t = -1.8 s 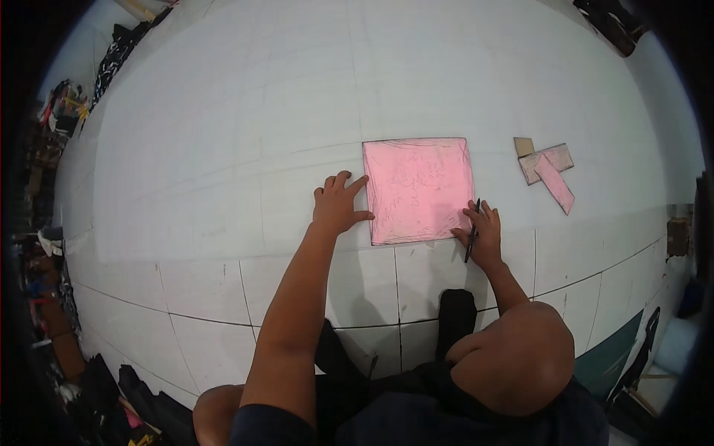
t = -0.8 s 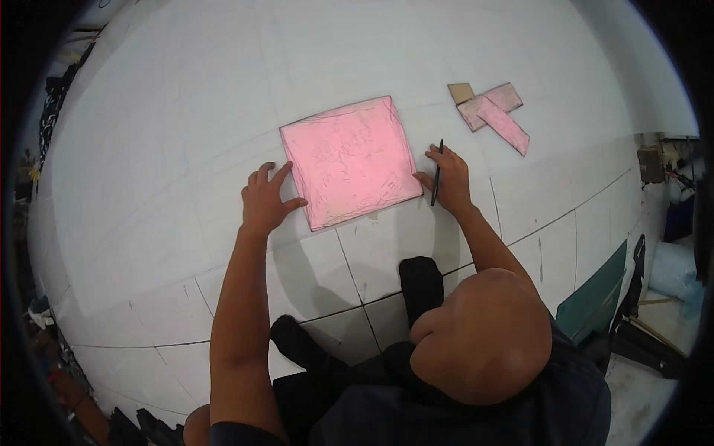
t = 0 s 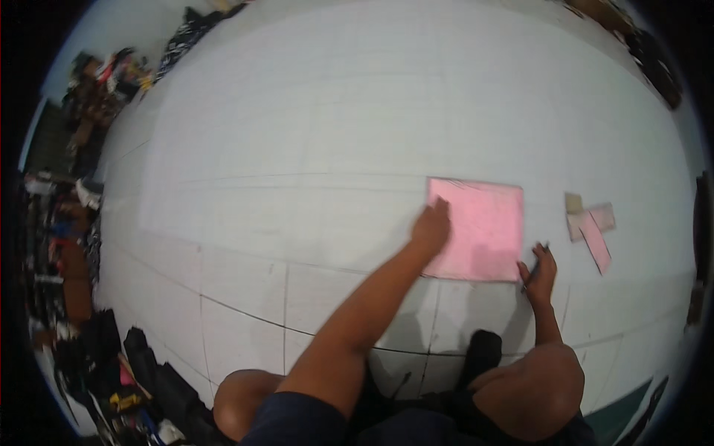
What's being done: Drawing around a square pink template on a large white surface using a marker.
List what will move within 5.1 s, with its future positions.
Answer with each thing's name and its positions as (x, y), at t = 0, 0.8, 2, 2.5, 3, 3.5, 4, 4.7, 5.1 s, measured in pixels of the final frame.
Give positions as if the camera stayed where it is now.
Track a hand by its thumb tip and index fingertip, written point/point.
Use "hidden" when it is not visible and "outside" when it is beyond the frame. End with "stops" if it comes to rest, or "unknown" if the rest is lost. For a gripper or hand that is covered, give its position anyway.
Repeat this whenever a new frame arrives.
black marker pen: (534, 268) (501, 191) (547, 194) (491, 190) (539, 182) (535, 199) (519, 290) (536, 202) (526, 244)
left hand: (441, 225)/(442, 205) (458, 254)/(463, 208) (462, 257)/(465, 209) (463, 255)/(467, 207) (457, 256)/(462, 207) (455, 255)/(459, 207) stops
right hand: (520, 261)/(534, 247) (486, 184)/(484, 175) (536, 186)/(535, 189) (493, 191)/(496, 185) (528, 176)/(528, 172) (529, 193)/(528, 189) (520, 280)/(522, 273) (532, 195)/(531, 191) (521, 236)/(523, 232)

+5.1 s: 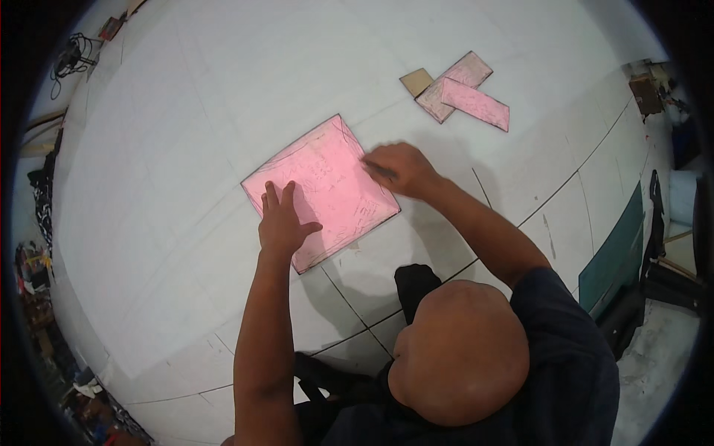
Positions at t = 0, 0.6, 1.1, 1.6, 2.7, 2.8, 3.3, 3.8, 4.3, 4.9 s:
square pink template: (320, 192) (320, 192) (320, 192) (320, 192) (296, 141) (290, 119) (298, 118) (298, 118) (277, 111) (271, 111)
black marker pen: (379, 168) (329, 270) (326, 270) (427, 213) (346, 159) (336, 121) outside (392, 84) (330, 101) (331, 102)
left hand: (316, 226)/(290, 179) (319, 225)/(291, 178) (320, 224)/(292, 177) (319, 225)/(292, 179) (285, 218)/(264, 211) (292, 214)/(270, 208) (314, 198)/(289, 195) (308, 213)/(285, 201) (285, 232)/(261, 227) (299, 142)/(276, 129)
right hand: (368, 165)/(366, 159) (318, 275)/(312, 268) (320, 272)/(315, 266) (406, 213)/(406, 208) (340, 169)/(332, 152) (328, 127)/(320, 110) (232, 16)/(235, 7) (382, 92)/(376, 77) (317, 105)/(314, 90) (315, 109)/(313, 90)

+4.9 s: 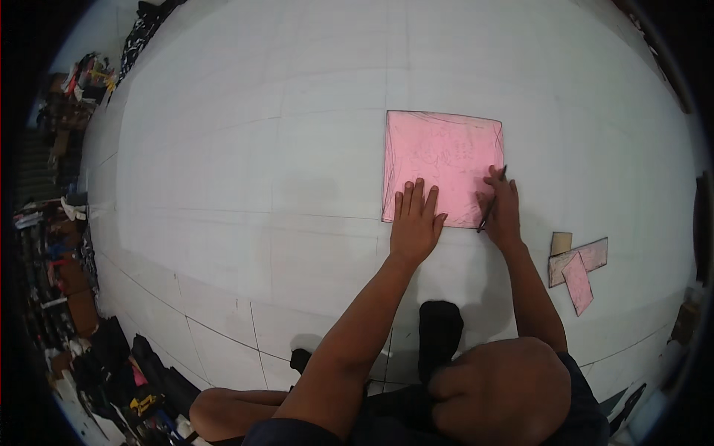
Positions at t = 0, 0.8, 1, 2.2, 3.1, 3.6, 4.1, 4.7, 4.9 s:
black marker pen: (492, 200) (513, 214) (514, 213) (516, 215) (416, 98) (484, 110) (522, 120) (393, 113) (389, 106)
right hand: (475, 192)/(486, 176) (497, 208)/(511, 192) (497, 208)/(512, 192) (496, 210)/(512, 195) (398, 97)/(400, 102) (468, 104)/(470, 110) (511, 113)/(509, 120) (399, 113)/(404, 109) (383, 104)/(388, 104)

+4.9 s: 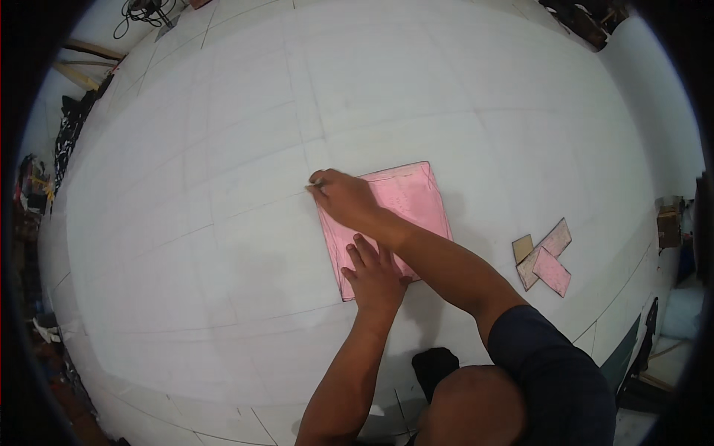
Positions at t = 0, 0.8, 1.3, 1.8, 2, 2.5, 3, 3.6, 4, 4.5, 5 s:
square pink template: (385, 229) (385, 229) (385, 229) (385, 229) (385, 229) (369, 158) (361, 131) (364, 131) (363, 135) stops
black marker pen: (318, 183) (448, 163) (467, 271) (446, 200) (430, 147) (469, 166) (459, 162) (443, 151) (454, 152) stops
right hand: (311, 184)/(316, 180) (437, 161)/(438, 156) (459, 261)/(459, 254) (442, 216)/(451, 215) (426, 166)/(433, 166) (464, 151)/(465, 143) (447, 152)/(454, 144) (421, 153)/(435, 135) (427, 156)/(440, 134) stops

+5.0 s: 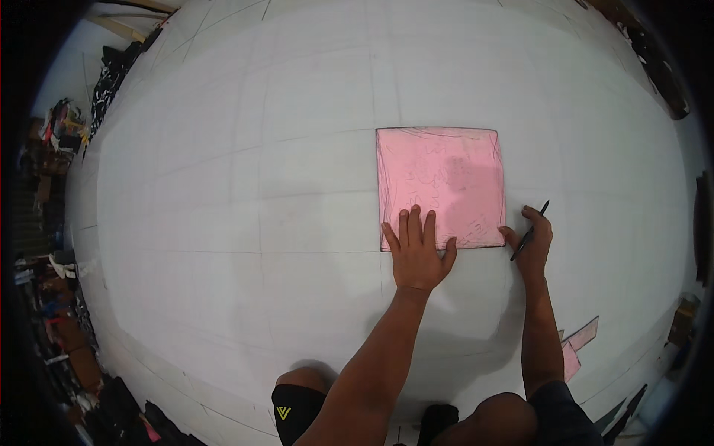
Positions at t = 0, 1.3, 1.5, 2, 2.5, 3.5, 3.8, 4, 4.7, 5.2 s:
black marker pen: (530, 231) (429, 119) (403, 113) (406, 117) (523, 128) (377, 120) (523, 138) (519, 137) (507, 258) (504, 196)
right hand: (503, 226)/(526, 207) (407, 120)/(405, 121) (384, 115)/(385, 121) (389, 118)/(391, 120) (505, 124)/(504, 131) (377, 122)/(380, 118) (507, 128)/(507, 127) (504, 130)/(504, 130) (506, 241)/(507, 232) (501, 208)/(508, 209)

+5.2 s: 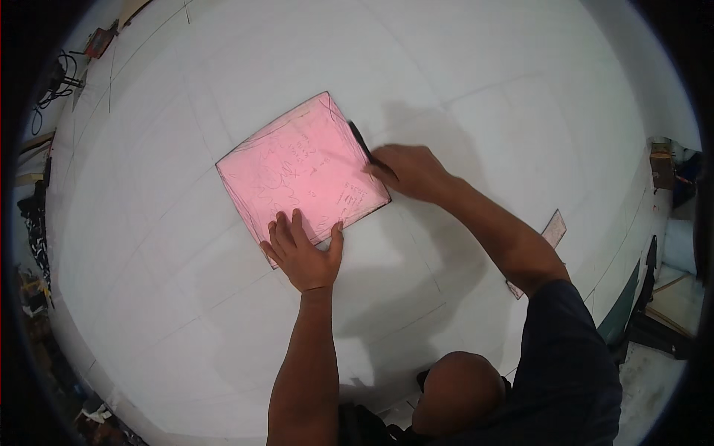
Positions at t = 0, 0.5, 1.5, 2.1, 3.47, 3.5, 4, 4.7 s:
square pink template: (302, 177) (302, 177) (302, 177) (254, 89) (270, 94) (270, 95) (263, 94) (257, 97)
black marker pen: (367, 151) (355, 76) (363, 116) (370, 112) (370, 80) (368, 80) (366, 83) (318, 46)
left hand: (335, 223)/(294, 209) (333, 225)/(292, 211) (334, 252)/(296, 232) (276, 129)/(241, 124) unknown
right hand: (368, 166)/(380, 160) (341, 75)/(342, 65) (354, 107)/(354, 98) (356, 104)/(360, 94) (339, 87)/(359, 67) (339, 87)/(359, 67) (336, 90)/(359, 69) (294, 40)/(289, 35)

